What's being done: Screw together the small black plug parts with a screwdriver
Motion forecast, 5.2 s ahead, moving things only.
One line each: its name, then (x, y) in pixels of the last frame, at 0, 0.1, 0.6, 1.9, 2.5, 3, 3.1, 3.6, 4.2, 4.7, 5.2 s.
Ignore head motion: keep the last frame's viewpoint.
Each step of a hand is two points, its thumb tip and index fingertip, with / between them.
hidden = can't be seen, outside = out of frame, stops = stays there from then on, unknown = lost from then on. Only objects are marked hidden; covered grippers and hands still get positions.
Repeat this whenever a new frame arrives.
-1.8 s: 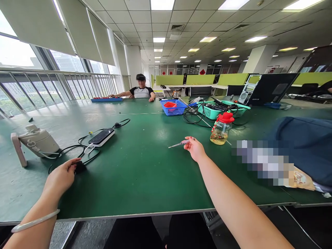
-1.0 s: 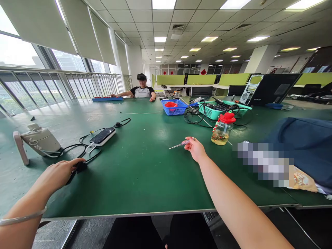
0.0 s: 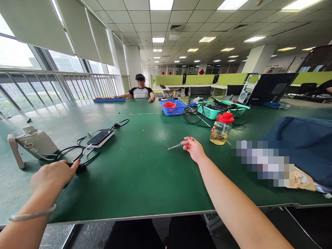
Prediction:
small clear-handled screwdriver: (180, 144) (180, 144) (180, 145) (180, 144) (176, 145) (174, 145) (173, 146) (168, 153) (162, 165) (169, 155) (171, 152)
black plug housing: hidden hidden hidden (93, 164) (161, 150) stops
small black plug insert: (80, 168) (80, 168) hidden hidden (165, 151) stops
left hand: (81, 159)/(71, 167) (83, 160)/(72, 168) (88, 166)/(73, 174) (93, 163)/(93, 160) (163, 153)/(163, 142) (162, 153)/(164, 149) stops
right hand: (187, 136)/(186, 139) (187, 136)/(186, 139) (187, 135)/(185, 139) (186, 135)/(185, 139) (180, 139)/(181, 139) (174, 143)/(174, 141) (173, 143)/(173, 142) (166, 155)/(162, 154) (156, 168)/(160, 169) (165, 154)/(167, 156) (168, 149)/(169, 153)

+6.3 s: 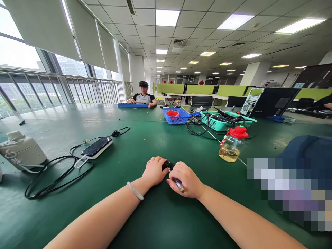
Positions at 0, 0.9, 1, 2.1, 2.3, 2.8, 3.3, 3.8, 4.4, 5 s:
small clear-handled screwdriver: (176, 181) (179, 177) (179, 177) (179, 176) (180, 176) (182, 172) stops
right hand: (170, 179)/(173, 184) (173, 174)/(175, 180) (173, 174)/(176, 180) (173, 173)/(176, 179) (173, 173)/(176, 180) (177, 166)/(179, 175) (176, 168)/(177, 176) stops

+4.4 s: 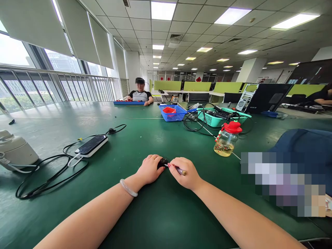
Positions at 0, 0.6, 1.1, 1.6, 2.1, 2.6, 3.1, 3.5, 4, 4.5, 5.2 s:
small clear-handled screwdriver: (176, 169) (176, 169) (176, 170) (176, 169) (177, 168) (175, 175) (175, 175) (172, 180) (173, 176) stops
right hand: (170, 165)/(172, 173) (170, 164)/(172, 173) (170, 165)/(172, 173) (171, 164)/(173, 173) (171, 164)/(173, 172) (168, 172)/(171, 178) (169, 170)/(172, 177) (165, 177)/(170, 181) (166, 173)/(168, 177) stops

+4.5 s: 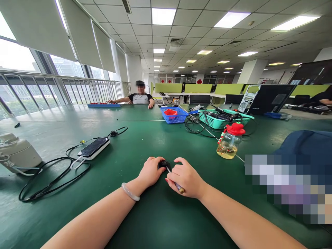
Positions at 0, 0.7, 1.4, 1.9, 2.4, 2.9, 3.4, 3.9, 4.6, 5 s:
small clear-handled screwdriver: (175, 181) (176, 179) (183, 162) (185, 159) (184, 160) (185, 160) (184, 162) (178, 177) (176, 173) (178, 160)
small black plug insert: (167, 165) (167, 164) (166, 163) (167, 163) (167, 163) (167, 163) (166, 164) (166, 163) (166, 160) (172, 158)
right hand: (169, 177)/(171, 182) (169, 175)/(171, 181) (182, 150)/(180, 163) (185, 148)/(183, 160) (183, 149)/(181, 159) (184, 149)/(183, 161) (181, 153)/(181, 165) (171, 174)/(174, 181) (171, 172)/(172, 178) (175, 161)/(173, 160)

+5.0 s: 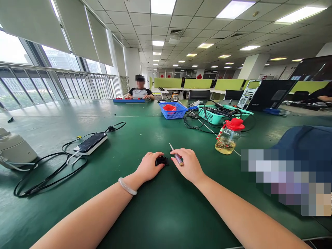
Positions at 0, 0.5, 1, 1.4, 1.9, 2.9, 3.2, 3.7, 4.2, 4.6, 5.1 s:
small clear-handled screwdriver: (176, 156) (176, 158) (179, 155) (181, 157) (174, 164) (180, 154) (184, 149) (192, 147) (186, 150) (186, 148) (186, 146)
black plug housing: (161, 160) (161, 161) (162, 162) (162, 162) (162, 162) (162, 157) (162, 161) (162, 161) (161, 160) (155, 156) (155, 155)
small black plug insert: (170, 154) (178, 151) (178, 151) (178, 151) (178, 151) (178, 151) (178, 151) (180, 152) (174, 151) (174, 149) (175, 147)
left hand: (163, 165)/(164, 155) (163, 166)/(166, 158) (163, 166)/(166, 158) (163, 167)/(166, 158) (165, 168)/(166, 158) (162, 158)/(165, 150) (156, 155)/(160, 151) (155, 163)/(161, 155) (161, 161)/(165, 156) (156, 158)/(158, 153) (154, 158)/(157, 153)
right hand: (173, 157)/(170, 155) (173, 157)/(169, 162) (176, 152)/(174, 157) (178, 154)/(176, 161) (172, 164)/(170, 168) (176, 152)/(173, 155) (182, 148)/(179, 149) (194, 143)/(189, 147) (184, 147)/(181, 151) (185, 145)/(182, 148) (185, 145)/(182, 147)

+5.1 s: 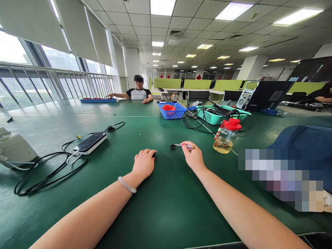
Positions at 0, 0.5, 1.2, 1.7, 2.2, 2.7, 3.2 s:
small clear-handled screwdriver: (184, 145) (183, 148) (184, 149) (181, 151) stops
black plug housing: (154, 155) (155, 156) (160, 162) (147, 167) (79, 177) (70, 178) (70, 178)
small black plug insert: (173, 147) (167, 155) hidden hidden hidden (55, 169) (60, 173)
left hand: (153, 157)/(156, 152) (154, 159)/(158, 153) (164, 164)/(165, 162) (148, 167)/(146, 170) (79, 176)/(75, 180) (54, 172)/(57, 164) (62, 175)/(68, 167)
right hand: (183, 145)/(180, 146) (183, 145)/(180, 149) (184, 145)/(180, 150) (180, 148)/(177, 153) stops

